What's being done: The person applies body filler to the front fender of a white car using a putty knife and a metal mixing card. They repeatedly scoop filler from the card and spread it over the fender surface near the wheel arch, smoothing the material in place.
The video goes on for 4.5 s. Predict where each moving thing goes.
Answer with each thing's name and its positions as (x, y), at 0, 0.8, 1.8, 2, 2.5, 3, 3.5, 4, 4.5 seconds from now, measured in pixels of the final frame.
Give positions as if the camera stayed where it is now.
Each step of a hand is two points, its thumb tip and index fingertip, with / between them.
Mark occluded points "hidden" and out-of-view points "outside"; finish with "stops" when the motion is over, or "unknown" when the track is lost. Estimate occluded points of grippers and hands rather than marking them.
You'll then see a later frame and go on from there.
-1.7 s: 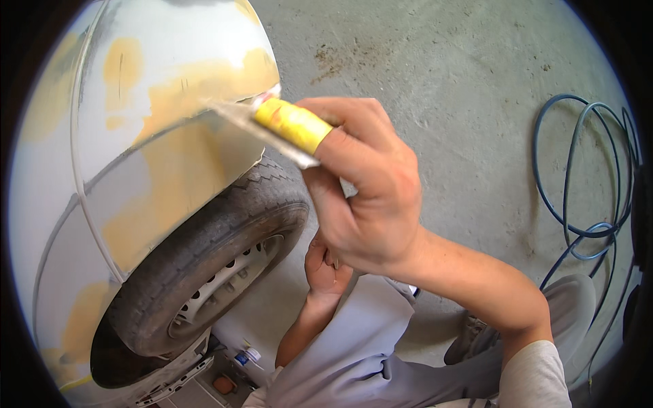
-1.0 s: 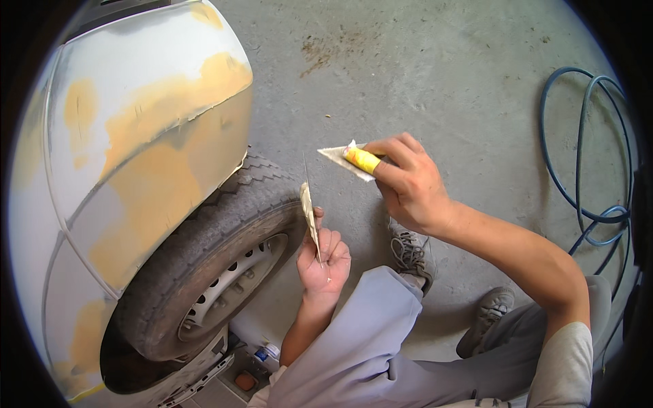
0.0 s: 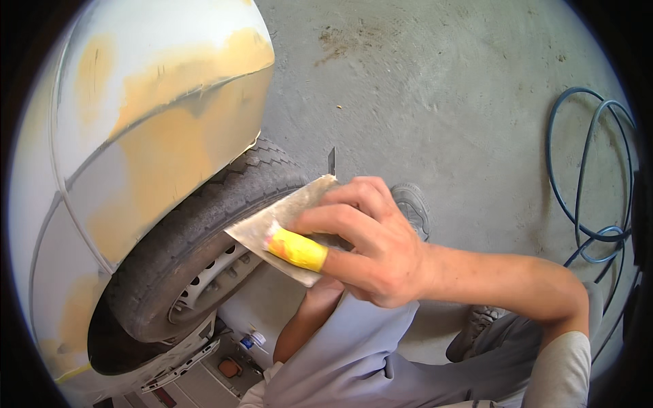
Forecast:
metal putty spreader: (284, 226) (232, 188) (270, 144) (271, 179) (310, 171) (229, 198) (261, 178) (362, 164) (276, 151)
metal mixing card with filler: (332, 163) (338, 228) (326, 207) (316, 212) (309, 222) (313, 232) (317, 242) (331, 224) (349, 246)
left hand: (327, 224)/(334, 203) (323, 248)/(333, 223) (314, 233)/(321, 207) (311, 230)/(318, 214) (306, 234)/(316, 209) (311, 240)/(317, 251) (308, 241)/(318, 234) (318, 242)/(325, 216) (326, 262)/(334, 238)
right hand: (330, 262)/(282, 237) (286, 193)/(275, 179) (313, 149)/(290, 147) (324, 181)/(297, 175) (355, 193)/(349, 176) (292, 207)/(300, 192) (313, 184)/(318, 173) (380, 163)/(382, 158) (300, 152)/(297, 160)

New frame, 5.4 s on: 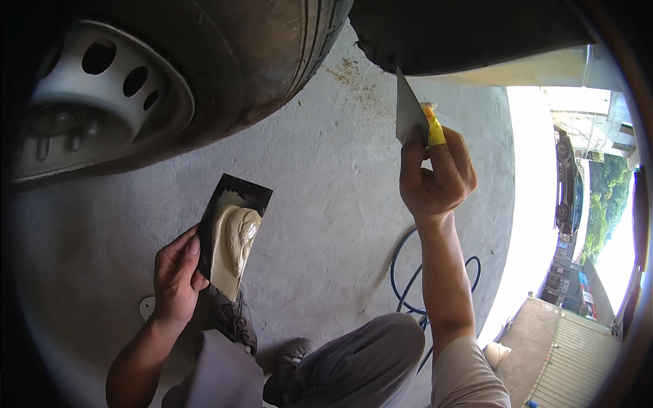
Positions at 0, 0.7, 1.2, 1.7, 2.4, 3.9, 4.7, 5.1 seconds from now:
metal putty spreader: (409, 110) (358, 134) (303, 223) (295, 174) (344, 55) (297, 178) (338, 38) (345, 44)
metal mixing card with filler: (234, 234) (246, 229) (245, 204) (188, 165) (153, 202) (208, 170) (170, 178) (175, 183)
left hand: (193, 237)/(213, 223) (208, 235)/(230, 218) (219, 221)/(237, 202) (179, 193)/(193, 171) (146, 214)/(161, 198) (194, 190)/(211, 175) (159, 195)/(175, 181) (167, 203)/(182, 186)
right hand: (415, 132)/(420, 134) (370, 156)/(375, 149) (318, 239)/(320, 230) (302, 190)/(307, 179) (341, 76)/(333, 72) (284, 235)/(287, 215) (331, 57)/(329, 50) (334, 70)/(338, 48)

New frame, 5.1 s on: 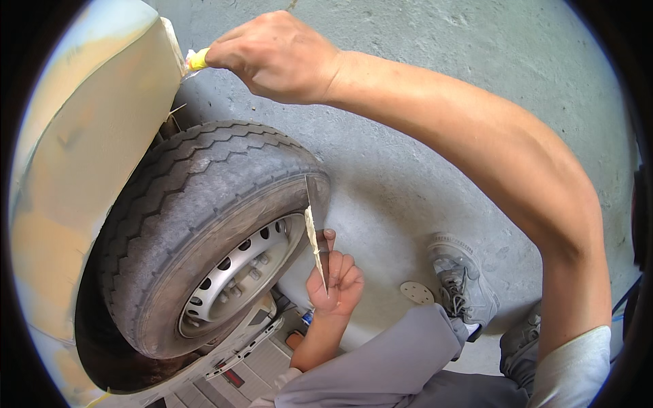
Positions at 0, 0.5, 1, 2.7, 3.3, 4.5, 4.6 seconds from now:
metal putty spreader: (193, 71) (195, 106) (217, 84) (300, 102) (234, 56) (401, 227) (404, 249)
metal mixing card with filler: (316, 235) (313, 232) (327, 230) (343, 239) (380, 270) (355, 349) (344, 365)
left hand: (320, 253)/(325, 229) (312, 250)/(323, 228) (322, 250)/(335, 227) (338, 261)/(344, 236) (363, 286)/(375, 260) (305, 343)/(328, 300) (290, 353)/(319, 312)
right hand: (236, 62)/(205, 68) (246, 92)/(228, 96) (262, 78)/(245, 77) (316, 95)/(315, 85) (261, 56)/(247, 49) (356, 210)/(351, 107) (364, 238)/(359, 130)

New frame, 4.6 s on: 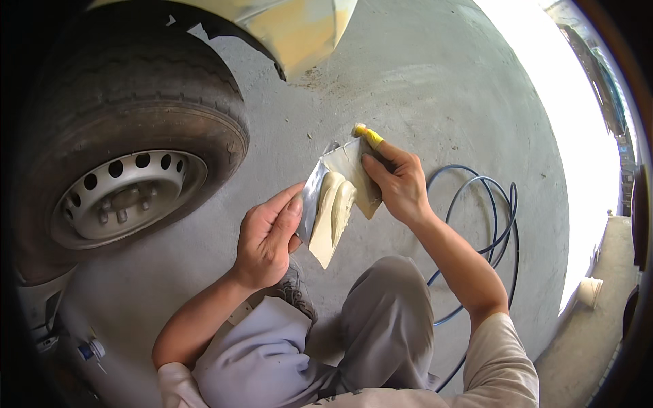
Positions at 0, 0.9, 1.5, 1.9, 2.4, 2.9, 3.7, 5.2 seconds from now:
metal putty spreader: (354, 171) (437, 225) (476, 282) (454, 134) (295, 99) (285, 69) (288, 93) (290, 60)
metal mixing card with filler: (325, 209) (430, 218) (482, 207) (193, 145) (40, 170) hidden hidden hidden
left hand: (292, 204)/(309, 190) (403, 218)/(418, 197) (439, 189)/(464, 169) (132, 119)/(143, 118) (31, 151)/(34, 135) unknown
right hand: (363, 157)/(360, 147) (436, 274)/(440, 261) (487, 317)/(481, 329) (466, 138)/(455, 113) (300, 104)/(297, 92) (288, 81)/(285, 66) (288, 107)/(285, 92) (286, 77)/(282, 62)

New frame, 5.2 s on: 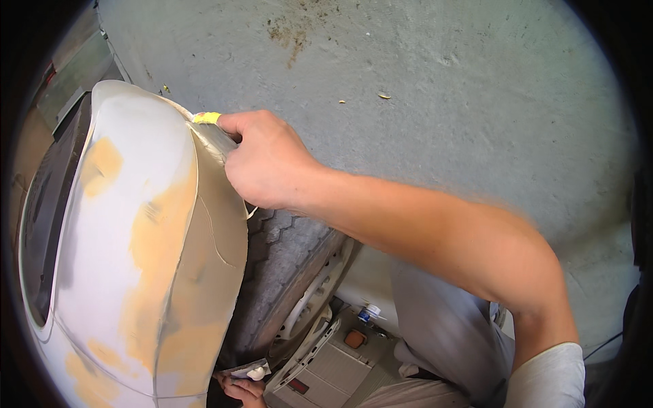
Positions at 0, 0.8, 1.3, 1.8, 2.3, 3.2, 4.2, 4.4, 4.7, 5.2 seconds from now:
metal putty spreader: (214, 142) (211, 328) (255, 147) (201, 120) (194, 130) (191, 309) outside hidden outside outside
metal mixing card with filler: (247, 370) (243, 368) (241, 366) (233, 375) (234, 373) (234, 361) (274, 365) (372, 359) hidden (428, 138)
left hand: (235, 380)/(224, 371) (243, 369)/(234, 357) (222, 376)/(214, 363) (218, 380)/(208, 372) (218, 379)/(205, 370) (228, 371)/(220, 358) (248, 372)/(251, 354) (328, 359)/(353, 344) (391, 289)/(485, 372) (376, 187)/(404, 123)
right hand: (237, 165)/(219, 143) (236, 349)/(205, 305) (275, 164)/(253, 125) (207, 137)/(198, 117) (219, 151)/(193, 129) (215, 335)/(177, 273) outside unknown

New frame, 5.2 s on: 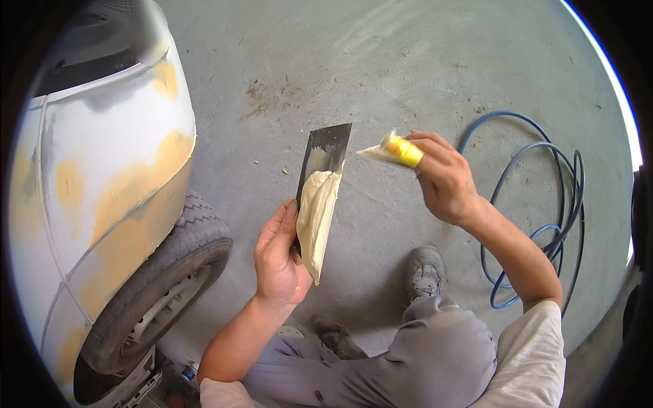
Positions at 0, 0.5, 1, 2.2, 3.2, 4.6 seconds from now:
metal putty spreader: (382, 153) (392, 140) (372, 206) (195, 106) (269, 211) (187, 137)
metal mixing card with filler: (320, 196) (337, 171) (316, 160) (242, 241) (259, 173) (270, 212)
left hand: (292, 207)/(313, 188) (304, 175)/(319, 168) (303, 170)/(314, 167) (237, 251)/(248, 241) (251, 226)/(265, 204) (262, 230)/(267, 224)
right hand: (412, 159)/(401, 136) (396, 136)/(392, 127) (388, 204)/(379, 188) (204, 112)/(193, 112) (305, 246)/(284, 234) (203, 123)/(208, 129)

